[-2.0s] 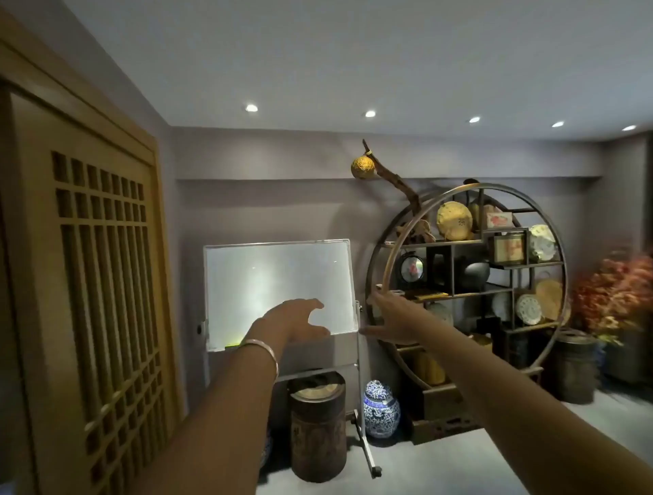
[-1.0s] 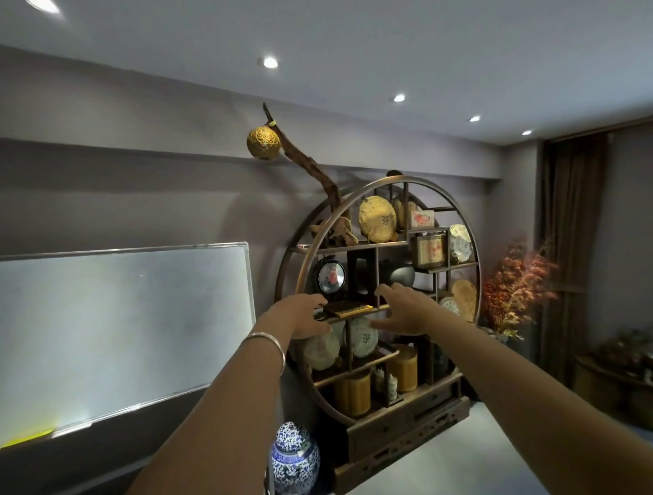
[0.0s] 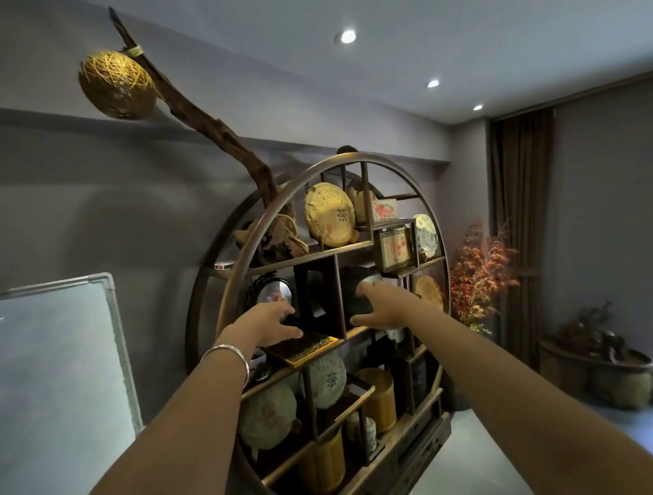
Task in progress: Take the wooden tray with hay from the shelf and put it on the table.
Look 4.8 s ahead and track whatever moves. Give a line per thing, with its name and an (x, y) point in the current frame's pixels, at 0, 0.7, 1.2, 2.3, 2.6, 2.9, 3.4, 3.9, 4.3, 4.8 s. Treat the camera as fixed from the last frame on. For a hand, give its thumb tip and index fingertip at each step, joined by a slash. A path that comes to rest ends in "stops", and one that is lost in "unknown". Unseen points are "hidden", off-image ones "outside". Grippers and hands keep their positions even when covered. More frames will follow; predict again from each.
square yellow wooden tray: (302, 348) (302, 348) (302, 348) (303, 346) (305, 347) (310, 355) (315, 359) (314, 361) (313, 362) (328, 362)
pile of dried hay: (304, 349) (304, 349) (304, 349) (303, 347) (304, 348) (310, 356) (314, 360) (314, 362) (313, 363) (328, 364)
left hand: (300, 332)/(293, 310) (321, 306)/(313, 306) (292, 336)/(292, 336) (292, 361)/(293, 362) (293, 364)/(295, 365) (298, 377)/(300, 378) (297, 375)/(302, 377) (293, 368)/(299, 370) (292, 372)/(297, 373) (302, 370)/(306, 370)
right hand: (352, 319)/(358, 290) (350, 289)/(347, 278) (336, 312)/(334, 313) (335, 339)/(336, 341) (337, 340)/(339, 341) (345, 346)/(347, 347) (347, 343)/(349, 350) (336, 336)/(332, 343) (336, 339)/(333, 346) (353, 341)/(351, 349)

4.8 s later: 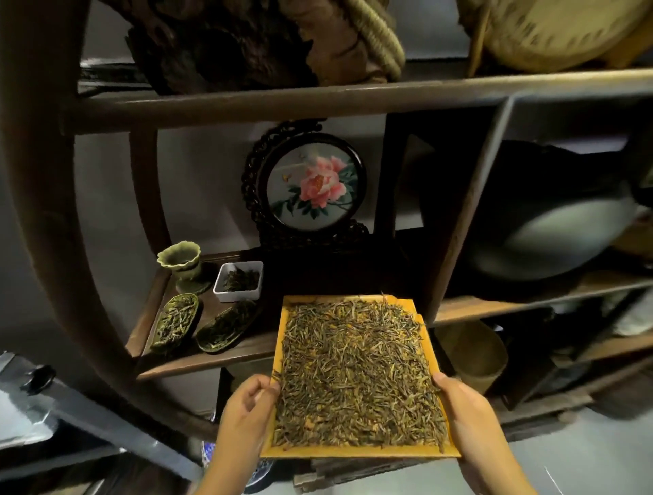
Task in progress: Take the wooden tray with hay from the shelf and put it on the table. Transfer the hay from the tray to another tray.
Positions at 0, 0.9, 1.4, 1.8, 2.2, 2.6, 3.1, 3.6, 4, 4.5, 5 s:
square yellow wooden tray: (356, 375) outside hidden hidden hidden hidden hidden hidden hidden hidden hidden
pile of dried hay: (356, 375) outside hidden hidden hidden hidden hidden hidden hidden hidden hidden
left hand: (274, 385)/(277, 399) outside unknown

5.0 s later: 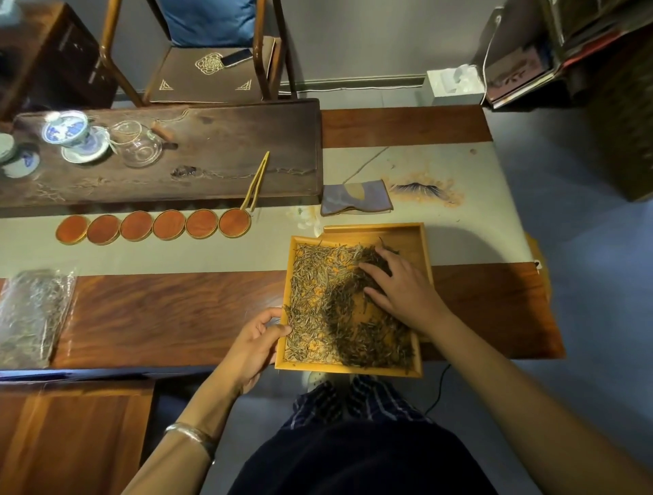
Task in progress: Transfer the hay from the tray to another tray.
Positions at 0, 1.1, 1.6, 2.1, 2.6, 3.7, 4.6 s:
square yellow wooden tray: (350, 306) (346, 311) (344, 311) (344, 310) (345, 318) (342, 314) (334, 321)
pile of dried hay: (349, 304) (354, 307) (357, 317) (371, 291) (388, 270) (391, 261) (373, 253)
left hand: (290, 329)/(295, 319) (290, 334)/(295, 323) (291, 335)/(293, 324) (288, 334)/(295, 322) (285, 341)/(290, 330) (284, 337)/(291, 326) (274, 338)/(281, 328)
right hand: (367, 288)/(363, 262) (336, 294)/(328, 273) (369, 278)/(367, 264) (304, 353)/(298, 319) (346, 295)/(347, 277) (363, 338)/(369, 288) (366, 266)/(374, 241)

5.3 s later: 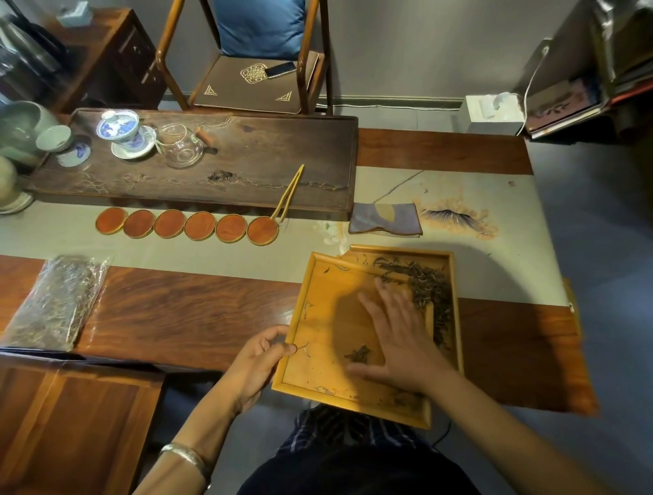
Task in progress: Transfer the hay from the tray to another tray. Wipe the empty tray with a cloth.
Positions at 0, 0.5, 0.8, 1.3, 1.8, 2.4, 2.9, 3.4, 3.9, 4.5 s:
square yellow wooden tray: (356, 338) (352, 342) (348, 344) (349, 337) (355, 316) (373, 306) (384, 309) (378, 311) (394, 309) (382, 317)
pile of dried hay: (424, 291) (407, 278) (406, 278) (438, 287) stops
folded gray cloth: (386, 218) (386, 218) (386, 218) (386, 218) (370, 217) (384, 261) (329, 323) (379, 297) (333, 283) (375, 277)
left hand: (296, 347)/(304, 336) (290, 354)/(298, 343) (285, 355)/(294, 345) (289, 347)/(295, 336) (291, 327)/(301, 314) (311, 326)/(312, 317) (321, 329)/(326, 318) (318, 333)/(323, 320) (332, 332)/(332, 318) (326, 341)/(324, 329)
right hand: (348, 369)/(364, 291) (400, 288)/(410, 268) (412, 284)/(412, 270) (410, 232)/(411, 231) (377, 230)/(369, 207) (375, 264)/(374, 247) (326, 329)/(329, 315) (371, 290)/(372, 279) (331, 281)/(333, 273) (372, 269)/(376, 260)

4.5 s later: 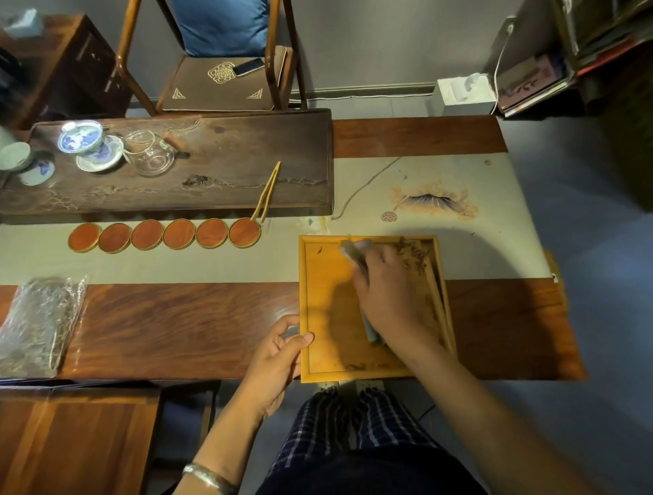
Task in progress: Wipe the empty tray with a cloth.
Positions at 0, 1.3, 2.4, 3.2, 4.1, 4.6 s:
square yellow wooden tray: (371, 307) (364, 311) (359, 311) (348, 313) (344, 304) (350, 312)
folded gray cloth: (360, 267) (320, 349) (305, 363) (409, 318) (410, 333) (416, 291)
left hand: (317, 337)/(315, 326) (301, 329)/(309, 325) (291, 329)/(300, 325) (283, 326)/(294, 322) (275, 317)/(288, 312) (278, 320)/(293, 316)
right hand: (356, 260)/(359, 250) (320, 354)/(312, 343) (309, 366)/(306, 357) (406, 321)/(395, 307) (404, 339)/(400, 323) (399, 287)/(412, 301)

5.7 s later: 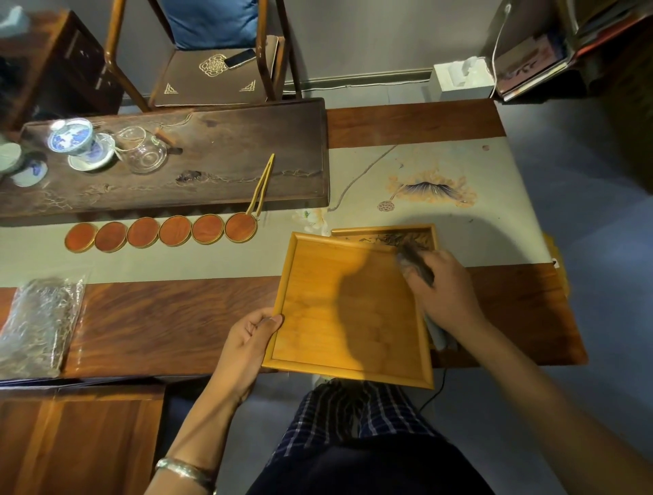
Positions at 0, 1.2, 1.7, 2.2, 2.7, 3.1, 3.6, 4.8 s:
square yellow wooden tray: (349, 308) (347, 310) (346, 317) (345, 310) (343, 316) (351, 303) (328, 303) (280, 277)
folded gray cloth: (417, 267) (429, 338) (411, 282) (349, 305) (409, 273) (317, 272) (393, 272) (344, 175)
left hand: (278, 316)/(293, 313) (276, 311)/(292, 315) (278, 314)/(294, 319) (280, 313)/(293, 322) (276, 317)/(290, 323) (287, 307)/(299, 310) (264, 316)/(276, 314) (213, 309)/(225, 300)
right hand: (405, 262)/(406, 261) (418, 351)/(416, 356) (406, 281)/(416, 287) (343, 306)/(343, 298) (405, 263)/(412, 268) (314, 267)/(314, 257) (389, 260)/(397, 262) (348, 178)/(350, 169)

